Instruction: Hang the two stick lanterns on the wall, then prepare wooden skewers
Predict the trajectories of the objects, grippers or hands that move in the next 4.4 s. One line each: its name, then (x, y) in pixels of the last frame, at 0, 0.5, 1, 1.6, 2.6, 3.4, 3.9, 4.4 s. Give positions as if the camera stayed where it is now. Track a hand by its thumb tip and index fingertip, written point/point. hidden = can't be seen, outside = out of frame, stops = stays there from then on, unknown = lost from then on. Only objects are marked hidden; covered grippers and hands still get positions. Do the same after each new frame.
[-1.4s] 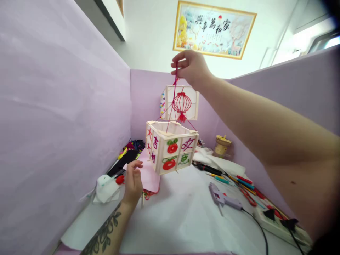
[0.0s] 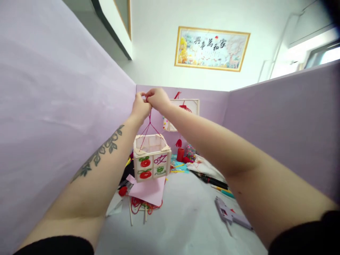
small stick lantern with fruit and Chinese characters: (152, 159) (138, 162) (141, 137) (147, 134) (146, 137) (149, 137) (155, 132) (153, 135)
large stick lantern with red lantern motif and tassel: (183, 113) (183, 113) (183, 115) (186, 111) (182, 111) (186, 111) (173, 110) (173, 110)
left hand: (151, 105)/(148, 94) (152, 88)/(151, 86) (146, 89)/(147, 88) (154, 93)/(155, 90) (150, 99)/(154, 95) (154, 93)/(158, 92) (156, 87)/(155, 84) (157, 87)/(157, 87)
right hand: (149, 100)/(146, 99) (171, 139)/(172, 140) (173, 131)/(172, 134) (186, 124)/(187, 127) (181, 126)/(179, 126) (174, 133)/(175, 135) (178, 125)/(180, 126) (153, 95)/(152, 93)

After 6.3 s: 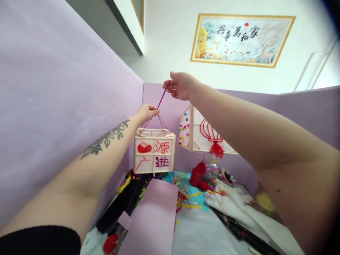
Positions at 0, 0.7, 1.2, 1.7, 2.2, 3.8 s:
small stick lantern with fruit and Chinese characters: (154, 152) (160, 151) (158, 149) (156, 132) (163, 119) (146, 130)
left hand: (160, 112)/(158, 114) (164, 116)/(162, 118) (162, 115)/(161, 117) (163, 98)/(163, 100) (173, 86)/(173, 87) (157, 88)/(160, 89)
right hand: (170, 73)/(167, 83) (169, 78)/(167, 87) (169, 77)/(167, 88) (187, 86)/(186, 82) (206, 88)/(198, 86) (195, 78)/(188, 81)

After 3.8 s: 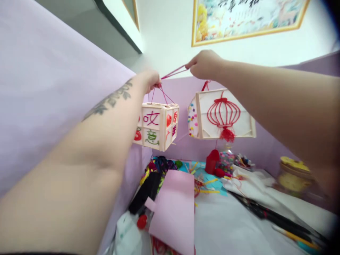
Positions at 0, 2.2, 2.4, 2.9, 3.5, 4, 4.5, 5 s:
small stick lantern with fruit and Chinese characters: (155, 126) (171, 112) (170, 112) (171, 121) (177, 136) stops
right hand: (194, 69)/(188, 73) (208, 85)/(201, 83) (210, 78)/(205, 80) (220, 93)/(218, 94) (222, 89)/(220, 92) (223, 89)/(221, 92) (227, 89)/(225, 93) (226, 90)/(224, 93)

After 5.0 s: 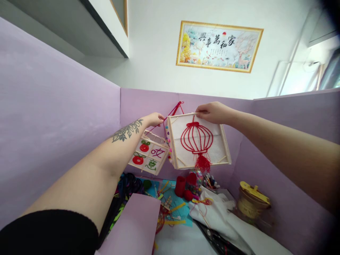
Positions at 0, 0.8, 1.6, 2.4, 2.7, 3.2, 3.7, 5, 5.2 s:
small stick lantern with fruit and Chinese characters: (149, 154) (155, 158) (137, 129) (132, 137) (133, 142) (133, 142) (132, 133) (134, 111) (133, 112)
large stick lantern with red lantern motif and tassel: (198, 140) (202, 140) (195, 140) (178, 142) (180, 142) (184, 140) (186, 141) (173, 141) (170, 140)
left hand: (163, 123)/(165, 123) (157, 148)/(158, 149) (141, 112)/(142, 113) (139, 123)/(138, 126) (139, 129)/(138, 131) (137, 129)/(136, 132) (136, 118)/(137, 121) (138, 92)/(137, 98) (139, 94)/(138, 99)
right hand: (198, 115)/(196, 117) (199, 116)/(198, 118) (198, 116)/(195, 117) (188, 121)/(186, 123) (189, 121)/(186, 123) (193, 119)/(189, 120) (194, 119)/(190, 119) (184, 117)/(178, 117) (182, 117)/(177, 117)

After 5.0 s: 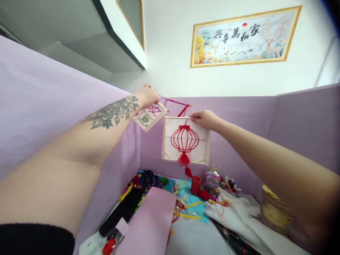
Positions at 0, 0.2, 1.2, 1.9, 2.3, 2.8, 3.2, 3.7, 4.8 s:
small stick lantern with fruit and Chinese characters: (150, 116) (150, 117) (155, 139) (155, 147) (157, 151) (158, 153) (160, 153) (167, 155) (168, 156)
large stick lantern with red lantern motif and tassel: (185, 140) (183, 140) (200, 142) (205, 140) (207, 140) (208, 140) (209, 142) (208, 141) (212, 140)
left hand: (153, 101)/(153, 105) (154, 102)/(153, 106) (159, 124)/(158, 126) (158, 133)/(158, 135) (161, 138)/(161, 139) (161, 140)/(163, 141) (156, 129)/(161, 129) (154, 155)/(154, 154) (154, 155)/(153, 152)
right hand: (193, 119)/(188, 119) (192, 119)/(187, 119) (205, 119)/(201, 120) (210, 116)/(205, 116) (211, 118)/(206, 117) (211, 118)/(207, 117) (211, 118)/(206, 118) (211, 119)/(204, 119) (213, 117)/(206, 117)

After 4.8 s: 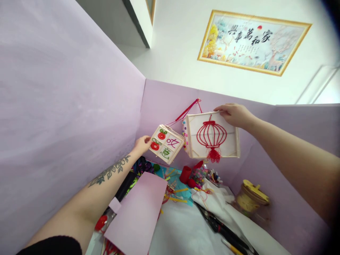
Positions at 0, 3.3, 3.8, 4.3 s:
small stick lantern with fruit and Chinese characters: (166, 145) (172, 151) stops
large stick lantern with red lantern motif and tassel: (212, 135) (224, 141) stops
left hand: (152, 141)/(151, 139) outside/(146, 253) outside/(146, 252) (126, 235)/(129, 226)

